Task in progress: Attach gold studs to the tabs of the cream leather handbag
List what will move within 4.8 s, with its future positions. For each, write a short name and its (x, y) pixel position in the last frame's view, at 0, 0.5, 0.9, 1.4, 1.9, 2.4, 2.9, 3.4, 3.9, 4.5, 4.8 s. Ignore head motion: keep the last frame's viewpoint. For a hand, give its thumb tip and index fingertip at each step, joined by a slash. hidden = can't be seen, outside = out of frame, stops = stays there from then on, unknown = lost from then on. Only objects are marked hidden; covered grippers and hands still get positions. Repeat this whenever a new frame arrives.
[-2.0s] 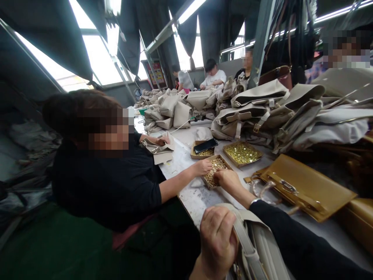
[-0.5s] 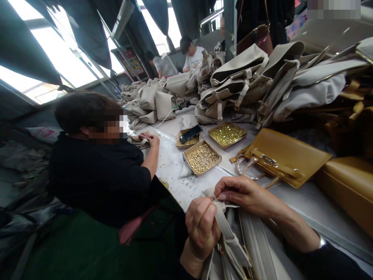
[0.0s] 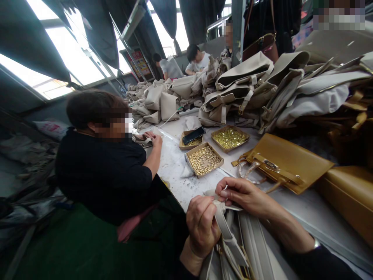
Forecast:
cream leather handbag: (242, 246) (244, 248) (244, 250) (244, 249) (243, 248) (245, 250) (245, 249) (246, 250) (246, 250) (248, 251) (250, 251)
right hand: (219, 192)/(219, 197) (221, 196)/(222, 200) (221, 198)/(222, 203) (220, 198)/(221, 205) (219, 197)/(219, 203) (219, 200)/(223, 202) (223, 195)/(220, 199) (220, 200)/(228, 204) (223, 201)/(223, 202) (224, 201)/(225, 203) (227, 201)/(223, 203)

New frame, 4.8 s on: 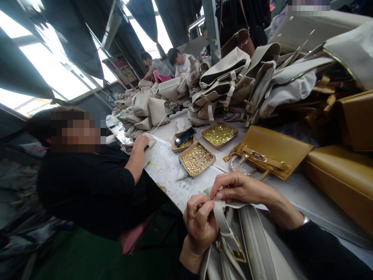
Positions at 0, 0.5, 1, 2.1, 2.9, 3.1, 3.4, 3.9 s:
cream leather handbag: (240, 243) (240, 243) (241, 244) (237, 251) (235, 260) (233, 260) (235, 262) (231, 269)
left hand: (212, 205)/(215, 204) (212, 204)/(214, 203) (213, 204)/(216, 203) (211, 197)/(212, 197) (214, 192)/(217, 187) (213, 193)/(216, 187) (212, 192)/(211, 183) (199, 199)/(200, 192)
right hand: (215, 199)/(214, 201) (214, 199)/(219, 198) (215, 198)/(218, 198) (220, 196)/(213, 196) (221, 185)/(220, 187) (222, 186)/(226, 189) (220, 189)/(225, 190) (225, 181)/(226, 179)

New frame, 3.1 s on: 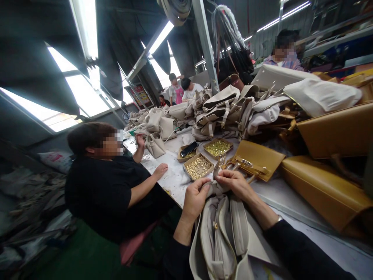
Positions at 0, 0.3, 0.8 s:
left hand: (209, 186)/(212, 182) (209, 186)/(209, 180) (199, 188)/(200, 185)

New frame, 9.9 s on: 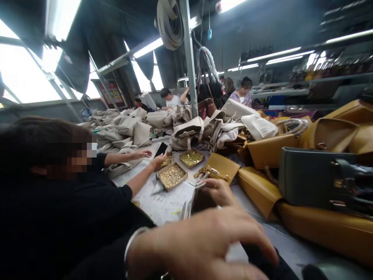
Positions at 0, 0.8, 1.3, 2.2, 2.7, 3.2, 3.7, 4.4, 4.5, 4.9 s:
cream leather handbag: (204, 208) (209, 196) (205, 200) (205, 195) (209, 191) (209, 248) (209, 245) (204, 237) (203, 236) (206, 233)
cream zippered lining pouch: (231, 130) (231, 130) (231, 130) (224, 133) (230, 97) (251, 197) (231, 205) (214, 226) (213, 226) (213, 229)
left hand: (267, 273)/(290, 267) (204, 193)/(208, 185) (198, 185)/(204, 181) (195, 187)/(200, 188) (196, 185)/(200, 186) (198, 184)/(200, 185) (203, 186)/(204, 189) (200, 185)/(200, 175) (199, 186)/(200, 177) (196, 189)/(204, 191)
right hand: (201, 189)/(198, 187) (208, 192)/(208, 188) (200, 188)/(201, 186) (207, 140)/(208, 138) (230, 92)/(230, 96) (248, 159)/(257, 154) (230, 181)/(224, 175) (214, 215)/(209, 216) (212, 216)/(208, 216) (223, 216)/(214, 209)

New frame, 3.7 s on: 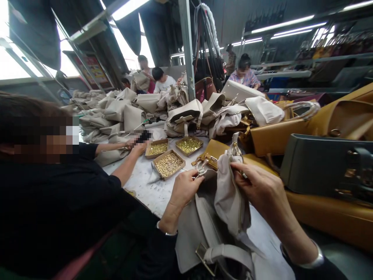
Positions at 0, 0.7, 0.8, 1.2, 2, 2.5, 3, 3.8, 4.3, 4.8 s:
cream leather handbag: (210, 237) (205, 230) (204, 230) (207, 227) (213, 231) (212, 228) (207, 227) (206, 215) (207, 201) (205, 195)
cream zippered lining pouch: (231, 194) (214, 216) (213, 216) (213, 219) (211, 224) (211, 226) (209, 225) (210, 215) (211, 209) (213, 201)
left hand: (203, 177)/(203, 179) (199, 176)/(199, 166) (198, 177)/(199, 167) (194, 181)/(204, 183) (203, 187)/(209, 183) (200, 191)/(208, 180) (200, 182)/(204, 178) (198, 184)/(203, 182) (198, 187)/(204, 185) (198, 189)/(203, 186)
right hand: (235, 174)/(228, 167) (215, 208)/(210, 209) (213, 208)/(209, 209) (225, 209)/(216, 203) (221, 206)/(219, 206) (214, 196)/(207, 197) (217, 207)/(210, 208) (222, 175)/(218, 177) (195, 145)/(195, 145) (192, 151)/(193, 148)

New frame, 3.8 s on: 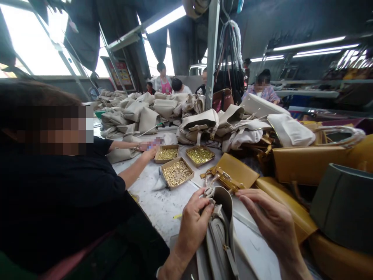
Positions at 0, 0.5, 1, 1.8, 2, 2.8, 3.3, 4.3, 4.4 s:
cream leather handbag: (217, 245) (219, 226) (217, 218) (220, 215) (219, 213) (219, 251) (232, 269) (241, 266) (241, 266)
cream zippered lining pouch: (219, 243) (216, 232) (217, 222) (218, 222) (218, 219) (216, 247) (235, 270) (245, 266) (245, 266)
small gold stud: hidden hidden hidden hidden hidden (219, 174) (232, 218) (240, 212) (240, 212)
left hand: (211, 203)/(216, 202) (210, 206)/(216, 205) (209, 209)/(215, 206) (210, 208)/(215, 206) (210, 209)/(215, 207) (211, 202)/(216, 205) (224, 217)/(231, 217) (236, 215)/(240, 215) (236, 215)/(240, 216)
right hand: (243, 199)/(238, 201) (208, 155)/(207, 156) (203, 160)/(204, 157) (202, 157)/(204, 155) (202, 156)/(203, 154) (221, 173)/(221, 170) (243, 233)/(238, 231) (243, 219)/(242, 218) (244, 218)/(243, 217)

